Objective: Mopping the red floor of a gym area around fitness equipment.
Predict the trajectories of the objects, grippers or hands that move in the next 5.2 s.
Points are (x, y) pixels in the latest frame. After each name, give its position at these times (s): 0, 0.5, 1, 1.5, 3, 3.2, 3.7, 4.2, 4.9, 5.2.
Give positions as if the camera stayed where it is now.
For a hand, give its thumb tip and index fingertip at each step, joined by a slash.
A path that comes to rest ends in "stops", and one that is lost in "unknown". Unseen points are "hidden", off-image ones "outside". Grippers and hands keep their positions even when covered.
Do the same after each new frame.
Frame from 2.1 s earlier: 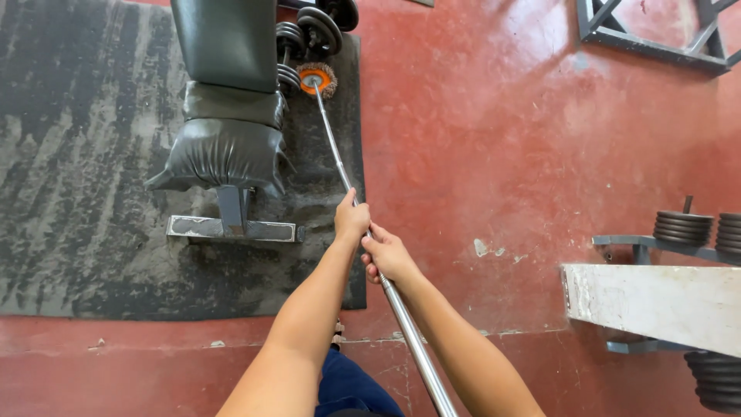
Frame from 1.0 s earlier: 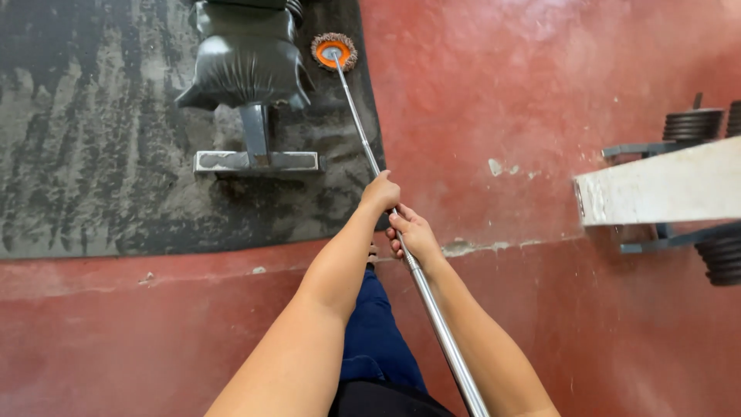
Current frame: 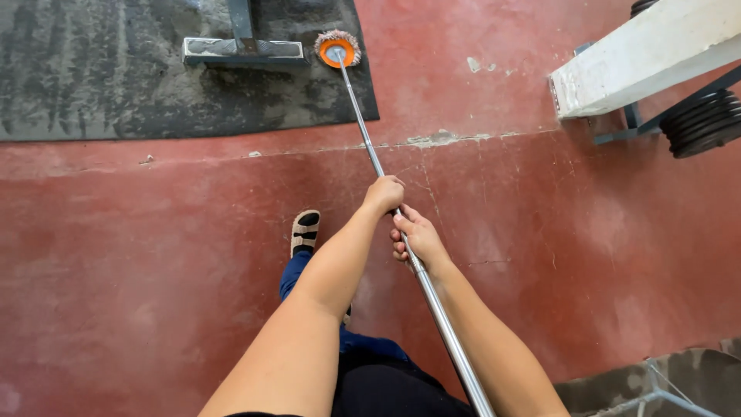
spin mop with orange head and steel handle: (379, 169) (395, 145) (384, 120) (392, 115) (404, 177) (370, 204) (214, 248) (303, 248) (362, 266) (277, 291)
left hand: (397, 190)/(407, 188) (414, 170)/(429, 165) (399, 151)/(410, 147) (409, 146)/(423, 148) (419, 198)/(420, 185) (389, 221)/(387, 204) (261, 254)/(253, 234) (333, 254)/(346, 251) (380, 282)/(388, 268) (304, 300)/(303, 279)
right hand: (396, 214)/(403, 202) (416, 188)/(423, 177) (400, 162)/(408, 155) (412, 156)/(417, 151) (436, 266)/(441, 229) (405, 307)/(407, 259) (238, 370)/(257, 307) (325, 319)/(333, 278) (378, 337)/(386, 297) (289, 375)/(298, 327)

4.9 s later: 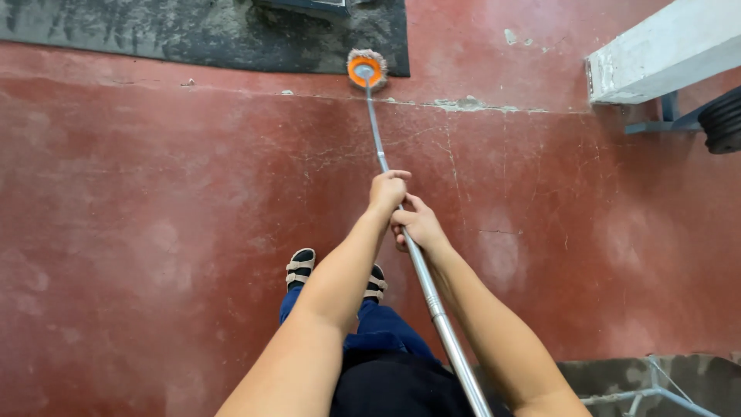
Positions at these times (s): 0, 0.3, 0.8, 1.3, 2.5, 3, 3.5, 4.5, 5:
spin mop with orange head and steel handle: (383, 163) (302, 167) (256, 175) (466, 196) (107, 118) (25, 36) outside outside outside
left hand: (397, 187)/(407, 177) (325, 190)/(326, 172) (301, 194)/(302, 180) (468, 219)/(476, 208) (195, 155)/(174, 123) (136, 63)/(138, 74) outside outside outside
right hand: (392, 221)/(402, 192) (307, 229)/(319, 198) (289, 283)/(289, 299) (504, 312)/(507, 294) (148, 162)/(169, 172) (111, 55)/(133, 66) outside outside outside

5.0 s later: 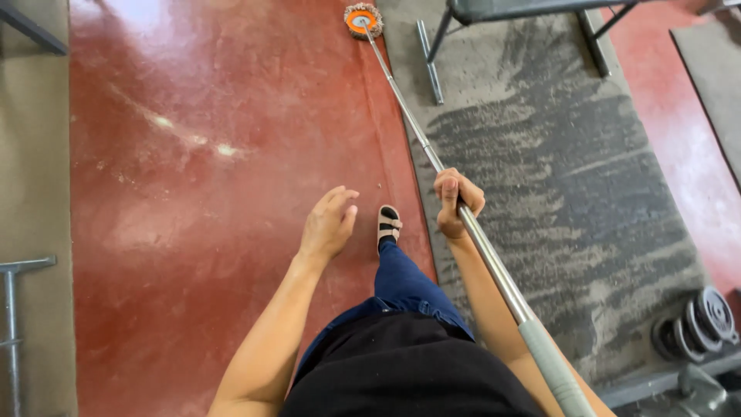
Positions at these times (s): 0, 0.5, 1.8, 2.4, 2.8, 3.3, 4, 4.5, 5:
spin mop with orange head and steel handle: (434, 160) (441, 12) (371, 323) outside (367, 325) outside outside outside outside
left hand: (352, 212)/(355, 196) (348, 96)/(349, 82) (370, 282)/(383, 269) outside (368, 276)/(377, 270) (385, 398)/(400, 389) outside (383, 371)/(391, 364) (386, 392)/(392, 386)
right hand: (454, 175)/(440, 200) (464, 18)/(449, 55) outside outside outside outside outside outside outside

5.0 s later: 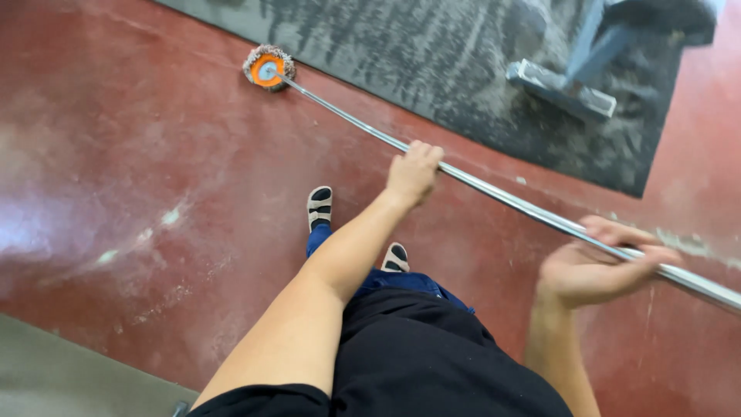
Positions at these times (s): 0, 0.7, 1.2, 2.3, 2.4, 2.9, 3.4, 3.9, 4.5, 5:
spin mop with orange head and steel handle: (446, 168) (146, 49) outside outside outside outside outside outside outside outside
left hand: (437, 168)/(436, 160) (168, 36)/(166, 33) outside outside outside outside outside outside outside outside
right hand: (679, 257)/(640, 251) (116, 66)/(143, 85) outside outside outside outside outside outside outside outside

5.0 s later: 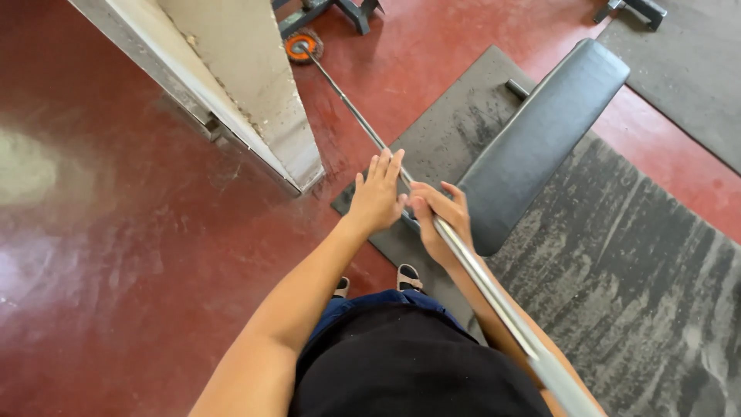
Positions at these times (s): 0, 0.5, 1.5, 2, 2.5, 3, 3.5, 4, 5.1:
spin mop with orange head and steel handle: (404, 175) (341, 158) outside (316, 327) (231, 329) (165, 311) (121, 317) (247, 210) (250, 110)
left hand: (401, 201)/(400, 152) (330, 230)/(327, 191) outside (277, 382)/(290, 348) outside outside outside (112, 402)/(112, 378) (61, 267)/(73, 226)
right hand: (414, 199)/(412, 210) (347, 174)/(344, 183) outside (311, 353)/(313, 354) (231, 365)/(220, 372) (196, 312)/(200, 319) (180, 316)/(182, 312) (255, 231)/(265, 245) (243, 162)/(249, 160)

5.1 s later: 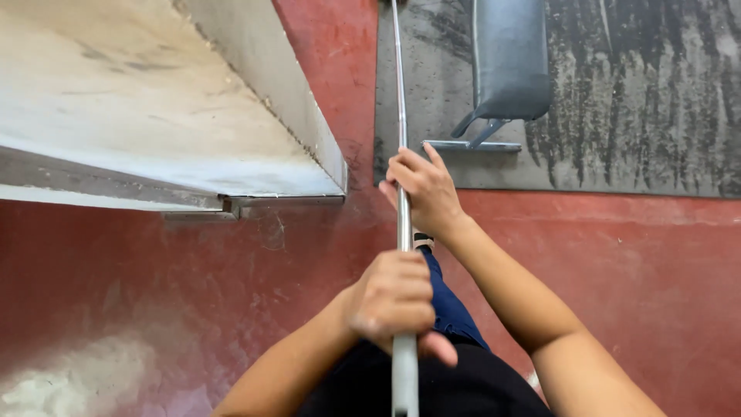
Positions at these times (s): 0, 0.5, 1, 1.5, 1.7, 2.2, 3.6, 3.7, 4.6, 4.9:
spin mop with orange head and steel handle: (402, 127) (391, 71) (428, 103) (406, 156) (399, 189) (433, 250) (360, 76) (368, 70) outside outside
left hand: (460, 354)/(410, 324) (426, 155)/(415, 149) (467, 205)/(465, 157) (406, 236)/(404, 180) (406, 255)/(405, 199) (459, 298)/(466, 266) (345, 228)/(339, 192) (343, 232)/(339, 198) outside outside
right hand: (387, 186)/(391, 180) (416, 217)/(427, 154) (432, 220)/(437, 182) (398, 239)/(416, 236) (385, 295)/(403, 292) outside (356, 160)/(370, 165) (368, 151)/(384, 158) outside outside

